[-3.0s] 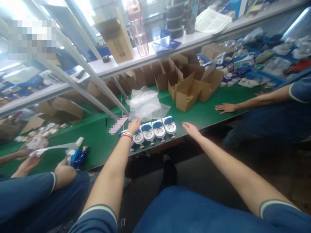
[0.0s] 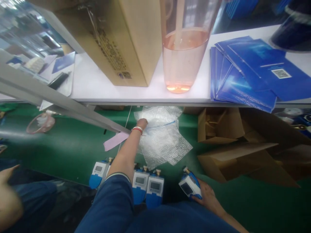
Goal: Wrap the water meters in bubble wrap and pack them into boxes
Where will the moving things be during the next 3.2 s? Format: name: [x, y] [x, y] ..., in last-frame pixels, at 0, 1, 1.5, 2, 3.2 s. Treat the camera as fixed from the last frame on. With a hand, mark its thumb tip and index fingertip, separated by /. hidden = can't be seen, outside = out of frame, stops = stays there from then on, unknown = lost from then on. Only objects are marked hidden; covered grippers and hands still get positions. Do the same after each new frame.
white water meter with blue lid: [190, 186] [190, 185] [210, 203] [211, 217] [221, 204]
bubble wrap bag: hidden [164, 144] [184, 171] [186, 198] [214, 182]
left hand: [149, 123]/[148, 123] [165, 154]/[166, 154] [190, 173]/[190, 173] [187, 187]/[186, 180] outside/[231, 225]
right hand: [195, 196]/[196, 179] [194, 197]/[196, 178] [224, 210]/[208, 197] [224, 229]/[209, 207] [236, 206]/[218, 204]

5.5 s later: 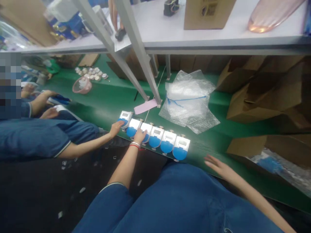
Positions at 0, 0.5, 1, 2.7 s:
white water meter with blue lid: [181, 148] [203, 150] [211, 149] [251, 167]
white water meter with blue lid: [168, 142] [187, 144] [194, 145] [194, 145]
white water meter with blue lid: [155, 137] [174, 139] [180, 140] [180, 140]
white water meter with blue lid: [145, 133] [161, 134] [167, 135] [167, 135]
bubble wrap bag: hidden hidden [180, 108] [201, 177]
small brown cardboard box: [272, 109] [272, 109] [272, 109] outside
left hand: [147, 131]/[144, 131] [164, 137]/[164, 132] [181, 116]/[181, 112] [188, 196]/[187, 201]
right hand: [194, 154]/[195, 148] [204, 144]/[204, 141] [213, 145]/[217, 142] outside

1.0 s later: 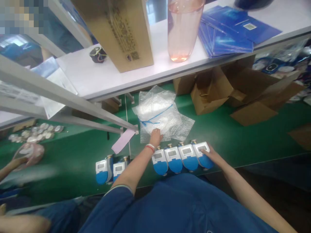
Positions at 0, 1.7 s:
white water meter with blue lid: [203, 155] [240, 161]
bubble wrap bag: [158, 129] [215, 218]
small brown cardboard box: [262, 105] [275, 107]
left hand: [162, 137]/[160, 133] outside
right hand: [202, 150]/[204, 143] [266, 114]/[260, 115]

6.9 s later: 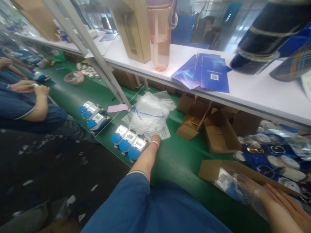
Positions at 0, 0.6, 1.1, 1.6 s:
bubble wrap bag: hidden [171, 143] [104, 188] [34, 192]

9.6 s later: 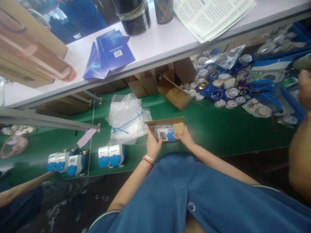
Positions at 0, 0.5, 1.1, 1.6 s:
left hand: [160, 138]/[149, 129] [156, 134]/[155, 132] [174, 145]/[174, 134] [174, 143]/[174, 133]
right hand: [176, 134]/[184, 124] [176, 134]/[183, 125] [179, 125]/[183, 113] [171, 126]/[161, 124]

